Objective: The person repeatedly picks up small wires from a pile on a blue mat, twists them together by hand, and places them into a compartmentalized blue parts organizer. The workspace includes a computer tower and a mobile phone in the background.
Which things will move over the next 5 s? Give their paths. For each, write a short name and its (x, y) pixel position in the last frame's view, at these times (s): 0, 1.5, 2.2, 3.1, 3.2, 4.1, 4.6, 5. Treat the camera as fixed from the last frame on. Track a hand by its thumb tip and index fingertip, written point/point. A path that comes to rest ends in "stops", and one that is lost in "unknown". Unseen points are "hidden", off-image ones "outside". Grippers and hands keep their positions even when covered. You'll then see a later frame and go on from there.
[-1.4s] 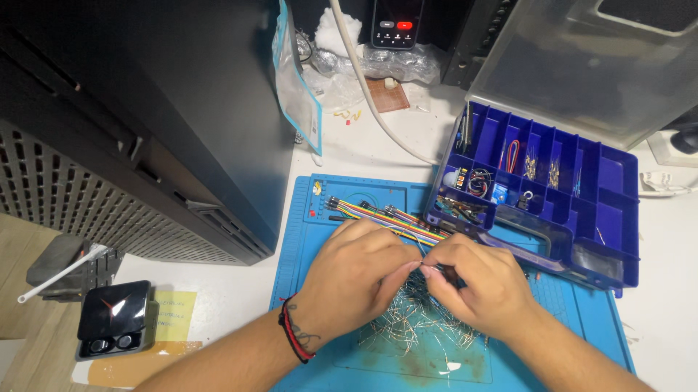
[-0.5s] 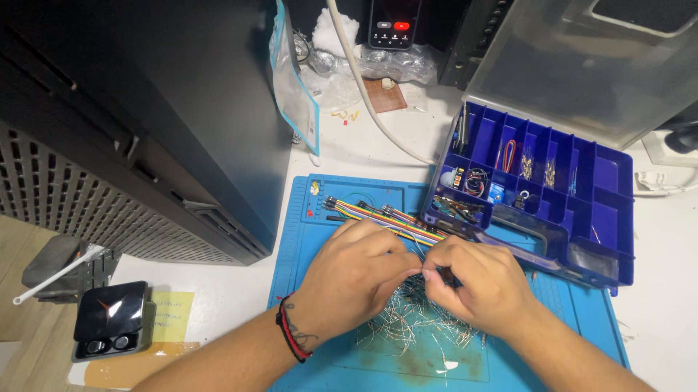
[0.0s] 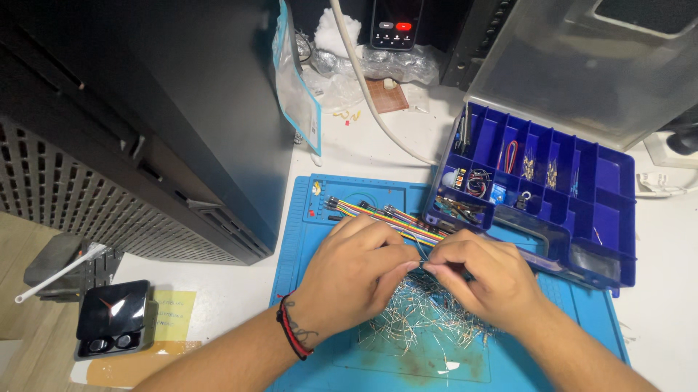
small component with thin wire leads: (422, 264) (428, 275) (420, 244) (551, 153) hidden hidden hidden hidden
left hand: (413, 261)/(413, 264) (426, 281)/(426, 282) (420, 273)/(424, 273) (400, 236)/(408, 228) (399, 235)/(407, 225) (387, 251)/(386, 239) (376, 241)/(398, 232) (382, 233)/(380, 239)
right hand: (430, 265)/(435, 260) (436, 271)/(431, 273) (411, 298)/(425, 239) (529, 179)/(571, 131) (535, 171)/(579, 123) (466, 240)/(470, 236) (454, 250)/(456, 249) (452, 255)/(454, 254)

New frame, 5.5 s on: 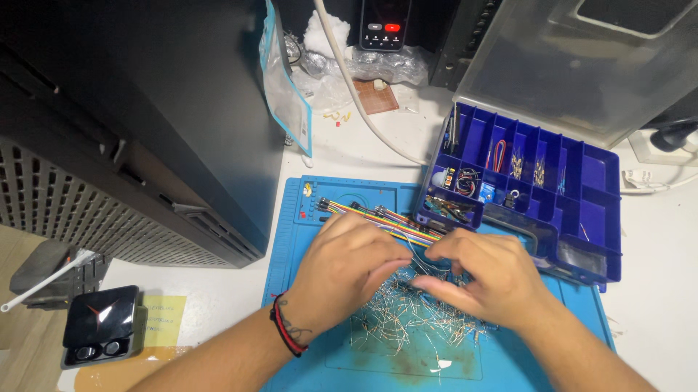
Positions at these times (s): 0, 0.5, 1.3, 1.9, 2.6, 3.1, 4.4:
small component with thin wire leads: (413, 262) (419, 272) (418, 270) (418, 271) (420, 277) (419, 274) (417, 273)
left hand: (405, 261)/(407, 260) (411, 268)/(413, 270) (409, 269)/(410, 269) (418, 278)/(417, 266) (413, 273)/(417, 276) (409, 270)/(413, 273) (412, 273)/(412, 274)
right hand: (414, 287)/(433, 258) (416, 278)/(425, 269) (425, 276)/(431, 271) (427, 273)/(429, 271) (422, 277)/(430, 277) stops

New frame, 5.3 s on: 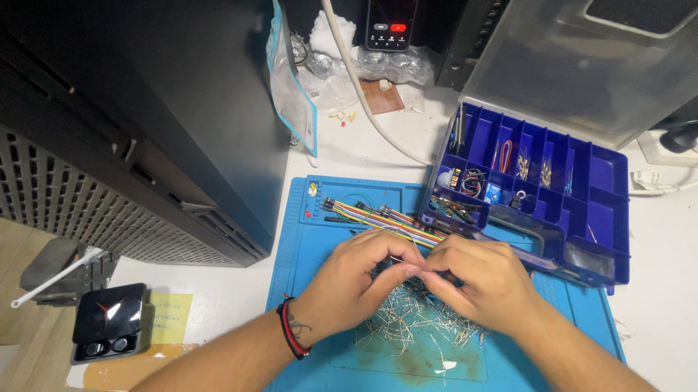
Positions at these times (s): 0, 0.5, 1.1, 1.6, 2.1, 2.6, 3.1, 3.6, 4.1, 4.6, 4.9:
left hand: (415, 267)/(417, 267) (423, 275)/(423, 263) (423, 283)/(423, 272) (421, 283)/(421, 282) (421, 289)/(417, 289) (418, 278)/(419, 277) (404, 275)/(405, 278) (411, 263)/(410, 269) (412, 265)/(413, 270) (416, 274)/(414, 282) (415, 272)/(415, 280)
right hand: (421, 274)/(427, 271) (429, 268)/(435, 253) (434, 268)/(430, 268) (435, 268)/(431, 264) (439, 271)/(428, 271) (433, 269)/(428, 266) (429, 269)/(425, 270) (434, 267)/(434, 244) (427, 269)/(425, 262) (428, 276)/(421, 274) (426, 277)/(423, 276)

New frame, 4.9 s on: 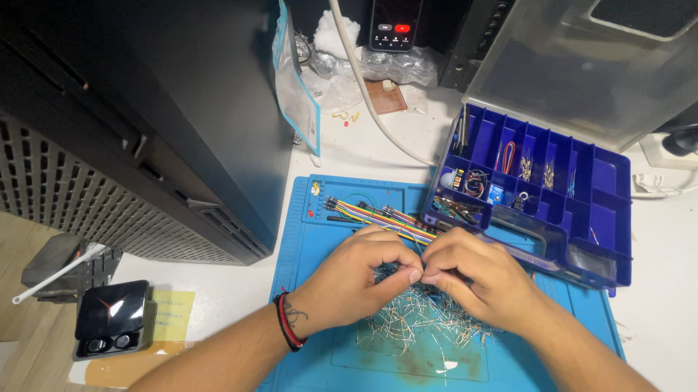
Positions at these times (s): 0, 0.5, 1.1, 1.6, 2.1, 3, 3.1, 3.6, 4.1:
small component with thin wire leads: (422, 275) (425, 268) (426, 269) (420, 249) hidden hidden hidden hidden hidden
left hand: (418, 271)/(418, 280) (420, 268)/(422, 271) (422, 272)/(425, 277) (420, 271)/(421, 277) (415, 255)/(416, 264) (361, 245)/(364, 255) (364, 243)/(366, 252) (368, 245)/(373, 251) (392, 257)/(388, 256)
right hand: (429, 277)/(425, 276) (432, 269)/(433, 261) (437, 267)/(432, 260) (412, 298)/(423, 241) (540, 176)/(572, 124) (458, 248)/(466, 247) (455, 249)/(458, 246) (450, 251)/(447, 248) (436, 263)/(434, 245)

